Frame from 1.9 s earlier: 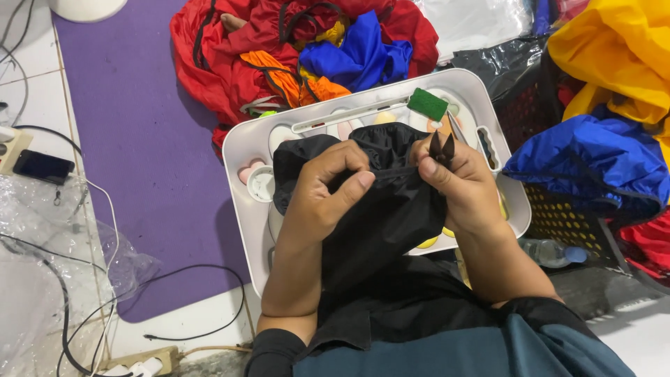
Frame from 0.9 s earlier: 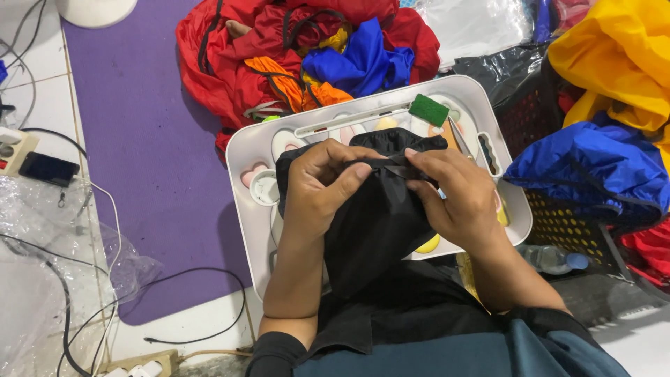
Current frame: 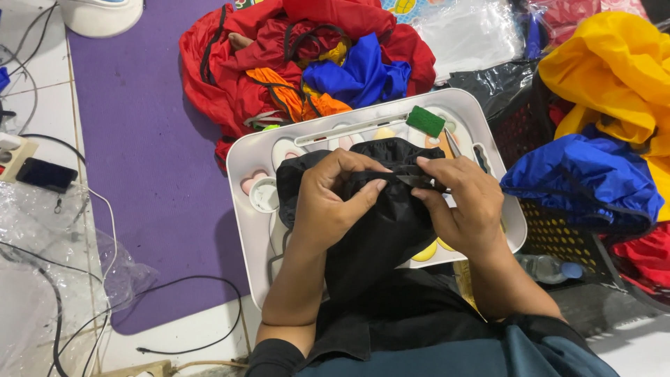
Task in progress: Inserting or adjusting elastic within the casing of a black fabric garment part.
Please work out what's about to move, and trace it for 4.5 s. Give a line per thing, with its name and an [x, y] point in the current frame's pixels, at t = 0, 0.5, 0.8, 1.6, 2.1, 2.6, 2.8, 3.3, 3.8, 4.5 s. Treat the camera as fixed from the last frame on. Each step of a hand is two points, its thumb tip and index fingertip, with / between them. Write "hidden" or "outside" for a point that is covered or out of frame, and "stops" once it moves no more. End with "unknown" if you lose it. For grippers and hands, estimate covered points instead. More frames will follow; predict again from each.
black thread snips: [423, 181] [445, 179] [437, 187] [476, 166] [473, 167] [473, 165] [471, 166] [468, 172] [458, 164] [410, 175]
left hand: [382, 183]/[368, 186] [385, 186]/[375, 184] [391, 194]/[377, 188] [343, 171]/[341, 193] [360, 182]/[370, 193] [374, 198]/[368, 191] [383, 195]/[385, 190] [392, 193]/[388, 178] [381, 175]/[390, 166] [382, 178]/[389, 167]
right hand: [415, 183]/[420, 160] [429, 186]/[442, 165] [406, 186]/[408, 174] [435, 171]/[427, 170] [434, 171]/[427, 170] [435, 167]/[427, 166] [432, 166]/[426, 165] [421, 164]/[419, 159] [423, 160]/[437, 134] [407, 183]/[405, 156]

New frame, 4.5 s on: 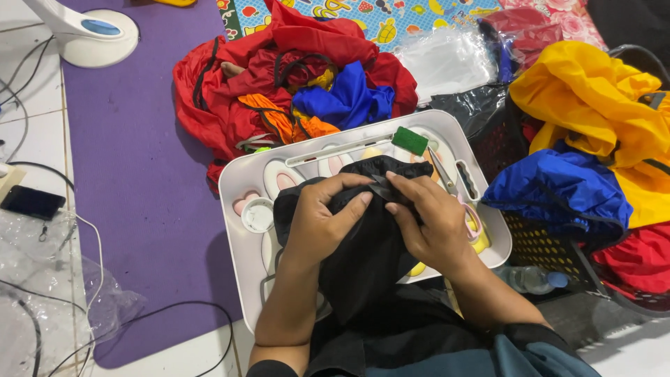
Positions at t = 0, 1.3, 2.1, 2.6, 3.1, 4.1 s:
black thread snips: [394, 193] [433, 203] [396, 200] [396, 198] [420, 191] [434, 173]
left hand: [368, 197]/[374, 186] [376, 207]/[382, 202] [361, 194]/[365, 192] [363, 195]/[368, 194] [363, 197]/[368, 191] [351, 185]/[350, 195]
right hand: [391, 200]/[388, 176] [403, 204]/[403, 202] [393, 205]/[394, 185] [394, 200]/[392, 186] [409, 197]/[411, 177] [429, 180]/[430, 147]

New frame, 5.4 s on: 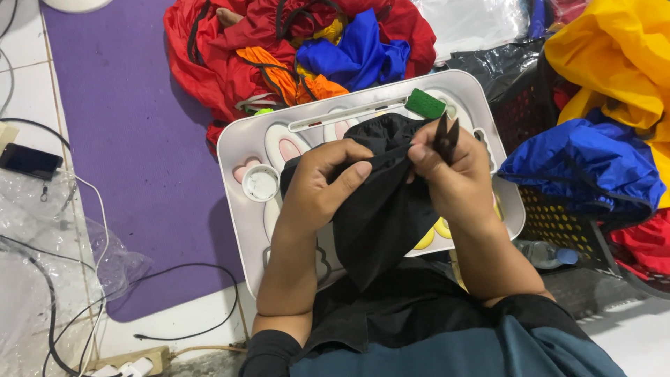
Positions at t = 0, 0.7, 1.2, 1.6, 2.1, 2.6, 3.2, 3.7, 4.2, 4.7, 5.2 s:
black thread snips: [446, 142] [416, 162] [405, 163] [441, 148] [470, 120] [437, 119] [412, 161] [404, 165] [425, 167] [432, 142] [414, 163]
left hand: [369, 163]/[381, 166] [372, 162]/[379, 150] [375, 166]/[381, 150] [378, 164]/[385, 150] [377, 185]/[379, 186] [369, 170]/[383, 153] [375, 166]/[377, 154] [377, 167]/[379, 155] [381, 174]/[385, 159] [368, 169]/[384, 158] [369, 169]/[385, 155]
right hand: [413, 148]/[412, 145] [403, 166]/[411, 136] [404, 164]/[402, 144] [451, 155]/[429, 144] [439, 127]/[439, 129] [411, 133]/[422, 99] [407, 167]/[405, 139] [404, 168]/[399, 149] [395, 179]/[412, 144] [407, 148]/[415, 127] [408, 170]/[409, 146]

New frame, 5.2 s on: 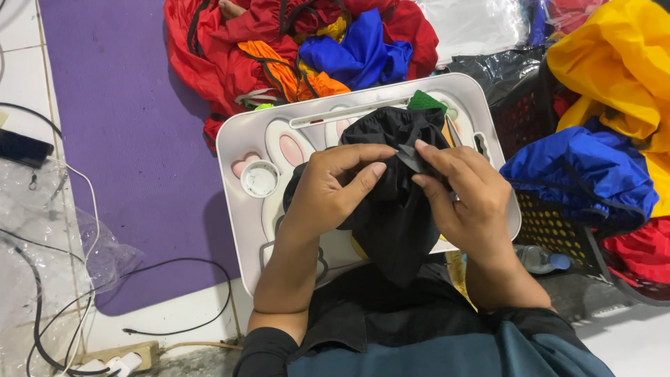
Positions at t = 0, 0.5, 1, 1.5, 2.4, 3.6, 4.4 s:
black elasticated fabric piece: [389, 196] [386, 197] [387, 187] [388, 185] [380, 182] [390, 185] [389, 180]
black thread snips: [421, 163] [434, 162] [450, 117] [456, 105] [448, 134] [475, 114] [457, 137]
left hand: [376, 167]/[392, 154] [382, 164]/[396, 155] [348, 167]/[353, 166] [356, 169]/[366, 179] [340, 146]/[347, 180] [363, 162]/[374, 165] [380, 176]/[385, 175]
right hand: [414, 170]/[417, 146] [399, 167]/[402, 153] [421, 117]/[414, 122] [438, 104]/[431, 112] [423, 138]/[420, 146] [458, 116]/[449, 129] [424, 137]/[426, 147]

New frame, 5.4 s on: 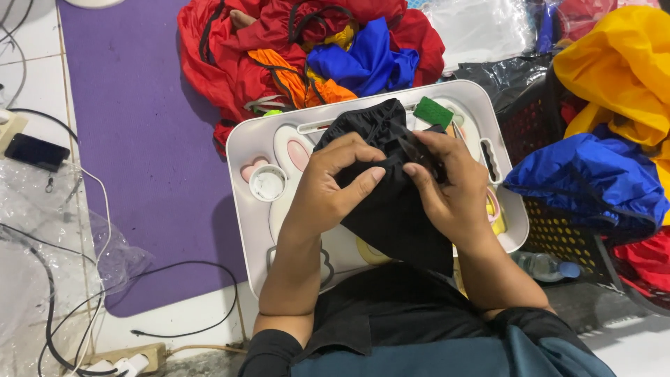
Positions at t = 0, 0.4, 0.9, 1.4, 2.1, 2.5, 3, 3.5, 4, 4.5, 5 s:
black thread snips: [427, 159] [429, 153] [421, 157] [412, 166] [416, 166] [441, 176] [454, 150] [424, 181] [467, 177] [467, 158] [469, 174]
left hand: [380, 170]/[388, 161] [377, 173]/[388, 166] [368, 161]/[379, 153] [382, 169]/[386, 155] [385, 171]/[390, 159] [390, 181]/[393, 172] [377, 177]/[384, 181] [389, 183]/[396, 182] [373, 198]/[380, 209] [326, 176]/[337, 172] [347, 189]/[354, 167]
right hand: [408, 163]/[419, 132] [410, 156]/[413, 127] [406, 161]/[408, 133] [406, 172]/[405, 147] [413, 174]/[414, 144] [416, 177]/[421, 171] [420, 155]/[423, 156] [407, 172]/[397, 161] [440, 168]/[424, 171] [447, 147]/[433, 140] [453, 159]/[437, 157]

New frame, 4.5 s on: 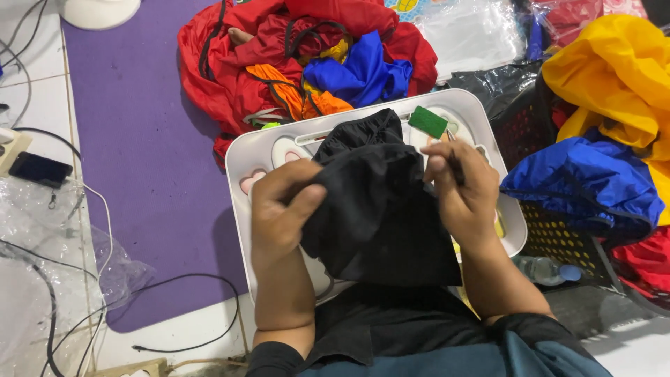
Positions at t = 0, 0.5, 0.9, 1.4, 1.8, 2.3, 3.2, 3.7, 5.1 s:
black thread snips: [455, 168] [459, 182] [443, 176] [437, 149] [397, 180] [405, 172] [450, 144] [399, 184] hidden
left hand: [319, 187]/[330, 183] [339, 200]/[346, 179] [393, 195]/[396, 169] [369, 181]/[378, 159] [370, 181]/[374, 157] [374, 180]/[377, 157] [372, 193]/[378, 176] [373, 187]/[377, 168] [367, 195]/[370, 181]
right hand: [436, 157]/[423, 151] [443, 169]/[427, 167] [404, 172]/[408, 170] [414, 154]/[420, 136] [388, 188]/[400, 160] [400, 178]/[400, 155] [425, 149]/[426, 140] [392, 190]/[401, 162] outside

